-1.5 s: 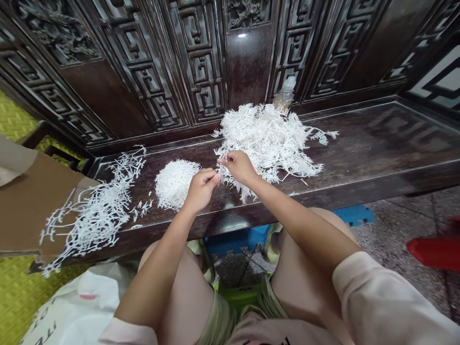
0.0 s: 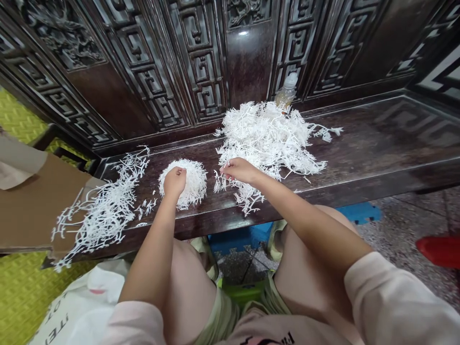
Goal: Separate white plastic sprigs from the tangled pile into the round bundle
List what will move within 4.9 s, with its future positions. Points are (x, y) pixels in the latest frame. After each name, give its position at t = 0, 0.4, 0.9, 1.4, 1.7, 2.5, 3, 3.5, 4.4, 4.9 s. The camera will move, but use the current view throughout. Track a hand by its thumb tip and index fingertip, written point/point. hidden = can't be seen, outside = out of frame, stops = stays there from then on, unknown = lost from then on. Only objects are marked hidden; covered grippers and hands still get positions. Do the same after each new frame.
white plastic branch with sprigs: (241, 192) (240, 191) (241, 191) (241, 182) (240, 181) (247, 187) (248, 190) (243, 191) (235, 191) (231, 191)
left hand: (186, 169)/(187, 173) (210, 167)/(212, 172) (225, 176)/(221, 187) (226, 172)/(228, 187) (228, 172)/(226, 188) (187, 175)/(180, 173) (179, 173)/(175, 171) (216, 168)/(219, 176) (217, 165)/(225, 174) (210, 164)/(224, 166)
right hand: (220, 170)/(224, 174) (222, 166)/(225, 170) (222, 164)/(227, 169) (227, 157)/(233, 166) (228, 155)/(229, 164) (231, 164)/(230, 169) (230, 170)/(231, 169) (226, 172)/(224, 171) (219, 165)/(222, 169) (218, 162)/(221, 168)

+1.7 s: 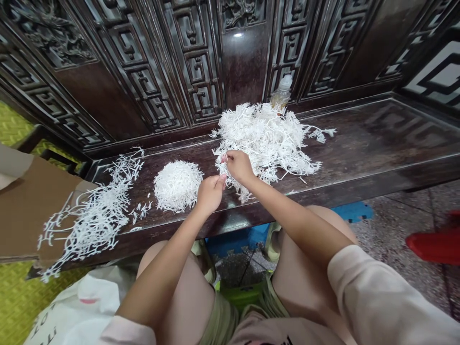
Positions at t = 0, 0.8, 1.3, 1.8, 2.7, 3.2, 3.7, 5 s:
white plastic branch with sprigs: (237, 182) (244, 189) (245, 192) (240, 193) (231, 193) (228, 193) (227, 190) (249, 170)
left hand: (224, 173)/(222, 190) (183, 176)/(175, 175) (174, 175)/(171, 172) (212, 170)/(216, 178) (213, 167)/(222, 175) (207, 166)/(220, 167) (203, 167)/(222, 171) (166, 163)/(173, 181)
right hand: (224, 157)/(225, 165) (227, 166)/(226, 170) (226, 171)/(228, 171) (223, 174)/(220, 173) (216, 166)/(218, 171) (214, 163)/(218, 169) (217, 164)/(220, 168) (250, 146)/(251, 149)

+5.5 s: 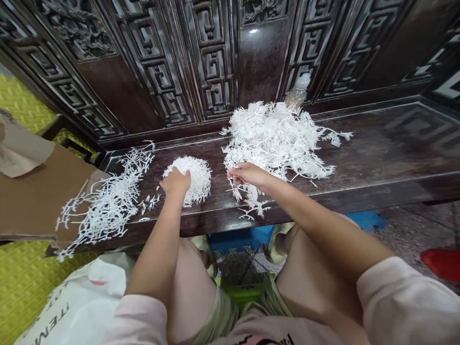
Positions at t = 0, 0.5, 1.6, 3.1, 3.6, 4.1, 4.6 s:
white plastic branch with sprigs: (249, 196) (246, 195) (242, 179) (246, 195) (246, 195) (250, 190) (246, 198)
left hand: (189, 170)/(180, 172) (235, 183)/(233, 180) (234, 178)/(228, 191) (231, 173)/(229, 186) (232, 172)/(233, 180) (231, 176)/(227, 185) (226, 175)/(224, 185)
right hand: (228, 170)/(231, 177) (235, 162)/(235, 164) (234, 156)/(238, 166) (232, 160)/(234, 163) (230, 162)/(234, 164) (233, 163)/(231, 157) (227, 173)/(224, 168)

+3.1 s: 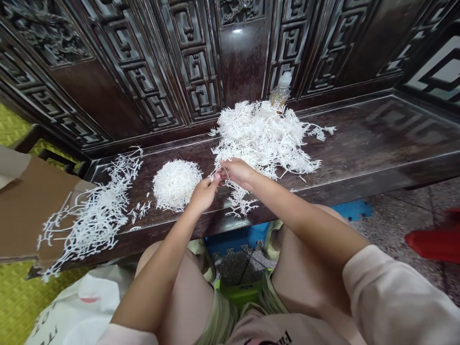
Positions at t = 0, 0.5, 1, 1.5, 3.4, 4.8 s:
white plastic branch with sprigs: (236, 196) (236, 196) (240, 190) (237, 198) (243, 204) hidden
left hand: (220, 175)/(220, 187) (220, 174)/(222, 182) (220, 178)/(218, 187) (215, 177)/(214, 187) (178, 176)/(176, 181) unknown
right hand: (220, 162)/(222, 164) (219, 164)/(222, 166) (222, 165)/(220, 158) (216, 175)/(213, 170) (215, 177)/(217, 186) (231, 170)/(239, 175)

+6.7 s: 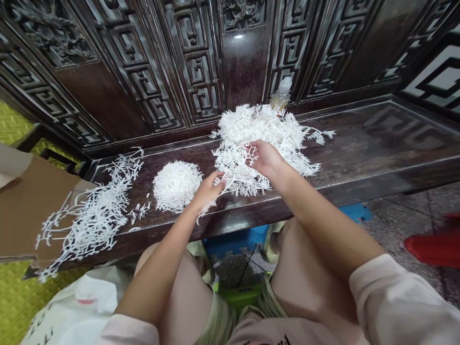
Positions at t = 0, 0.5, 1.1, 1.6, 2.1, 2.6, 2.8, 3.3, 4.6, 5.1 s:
white plastic branching stem: (229, 179) (225, 197) (223, 203) (224, 200) (223, 205) (229, 205) (228, 206) (235, 198) (242, 185) (233, 198)
left hand: (225, 181)/(225, 175) (209, 169)/(215, 174) (208, 168)/(216, 176) (212, 173)/(211, 171) (212, 171)/(209, 182) (216, 175)/(215, 184) (216, 177)/(213, 186) (217, 175)/(214, 185) (187, 173)/(189, 180) (189, 169)/(190, 171)
right hand: (250, 146)/(249, 146) (253, 145)/(253, 144) (211, 182)/(211, 180) (214, 175)/(216, 181) (214, 178)/(215, 183) (216, 178)/(220, 183) (216, 179)/(220, 183) (221, 177)/(226, 181) (238, 163)/(241, 168) (223, 174)/(228, 178)

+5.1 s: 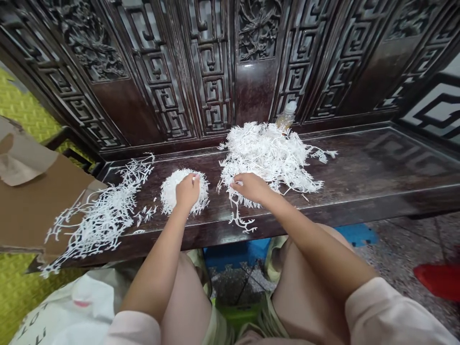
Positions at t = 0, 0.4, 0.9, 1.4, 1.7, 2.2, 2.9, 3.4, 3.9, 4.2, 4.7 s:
white plastic branching stem: (239, 207) (239, 212) (249, 207) (244, 207) (238, 210) (234, 211) (249, 186) (236, 210) (236, 210) (237, 203) (237, 204)
left hand: (199, 176)/(199, 178) (231, 186)/(227, 196) (229, 186)/(225, 198) (196, 180)/(197, 185) (199, 181)/(195, 179) (227, 188)/(224, 192) (213, 177)/(212, 188) (193, 179)/(191, 177) (228, 185)/(224, 199) (226, 183)/(222, 197) (200, 174)/(204, 184)
right hand: (231, 184)/(235, 188) (230, 190)/(232, 194) (232, 187)/(233, 191) (237, 181)/(237, 186) (230, 186)/(232, 192) (227, 189)/(230, 194) (243, 170)/(246, 178) (231, 185)/(232, 191) (231, 184)/(232, 190) (238, 172)/(239, 179) (238, 179)/(236, 185)

